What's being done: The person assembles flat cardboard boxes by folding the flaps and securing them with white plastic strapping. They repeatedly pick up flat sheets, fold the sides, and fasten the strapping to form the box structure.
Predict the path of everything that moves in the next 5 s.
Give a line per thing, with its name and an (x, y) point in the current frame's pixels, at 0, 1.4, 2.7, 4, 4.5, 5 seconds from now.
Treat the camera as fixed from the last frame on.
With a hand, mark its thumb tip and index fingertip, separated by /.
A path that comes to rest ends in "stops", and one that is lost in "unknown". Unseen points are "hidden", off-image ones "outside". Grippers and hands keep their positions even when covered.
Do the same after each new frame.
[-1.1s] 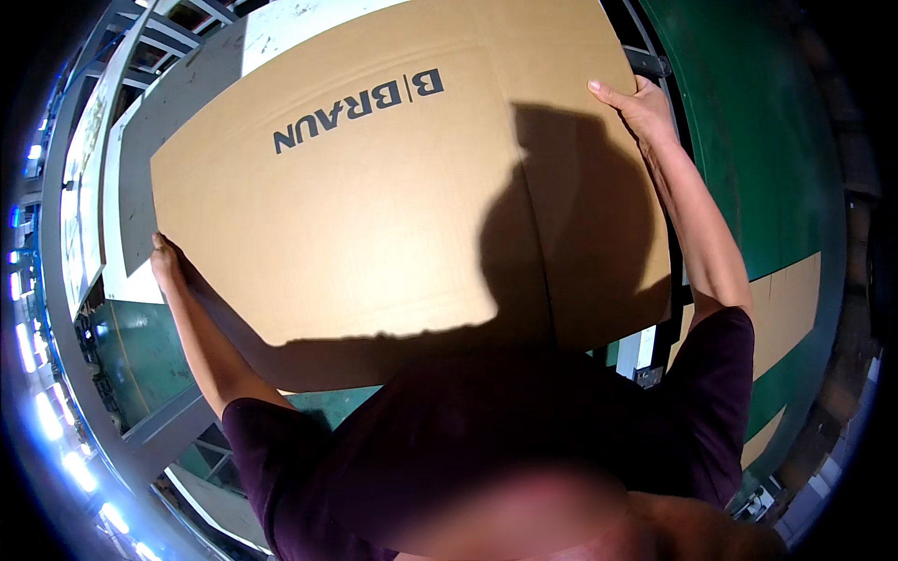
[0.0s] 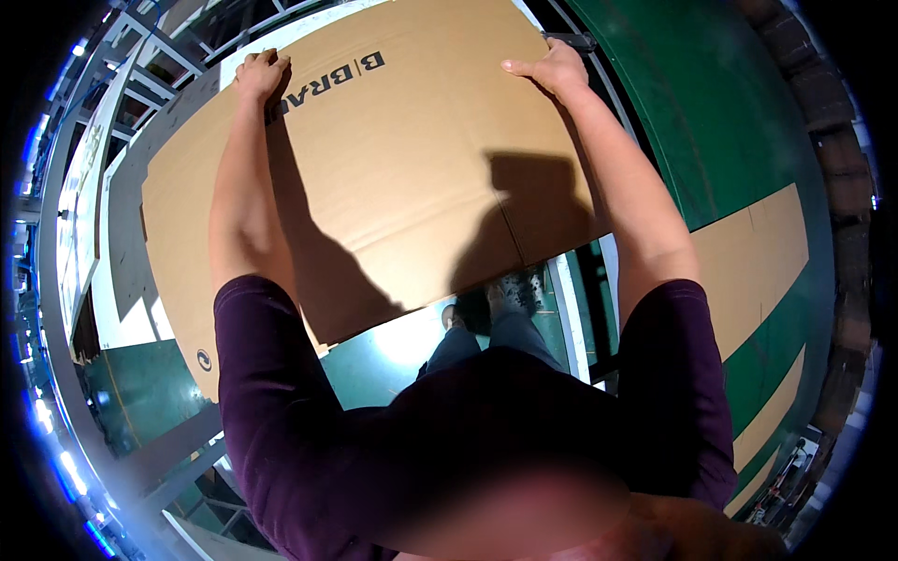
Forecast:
B|BRAUN printed flat cardboard box: (386, 168) (411, 156) (411, 156) hidden hidden hidden
B|BRAUN printed flat cardboard box: (744, 266) (736, 214) (627, 98) (414, 218) (387, 217) (387, 202)
left hand: (285, 60)/(270, 52) (473, 264)/(481, 227) (469, 276)/(475, 234) (484, 361)/(494, 348) (506, 286)/(508, 266) (520, 289)/(511, 269)
right hand: (504, 69)/(532, 51) (663, 282)/(674, 252) (624, 157)/(618, 155) (594, 258)/(568, 274) (597, 218)/(595, 196) (542, 271)/(525, 254)

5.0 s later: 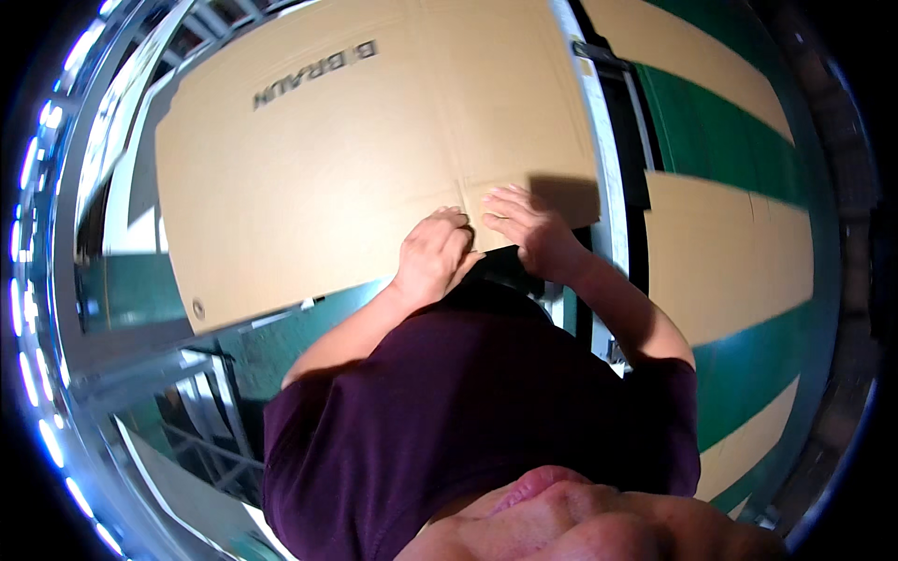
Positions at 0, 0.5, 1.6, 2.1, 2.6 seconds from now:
B|BRAUN printed flat cardboard box: (379, 154) (389, 127) stops
B|BRAUN printed flat cardboard box: (730, 259) (724, 190) (647, 82) (690, 25) (614, 74)
left hand: (477, 254)/(470, 230) (449, 261)/(451, 224) (450, 266)/(440, 230) (461, 265)/(452, 229) (465, 265)/(458, 236)
right hand: (503, 242)/(488, 222) (662, 257)/(672, 241) (624, 125)/(618, 124) (705, 45)/(704, 45) (511, 185)/(471, 162)

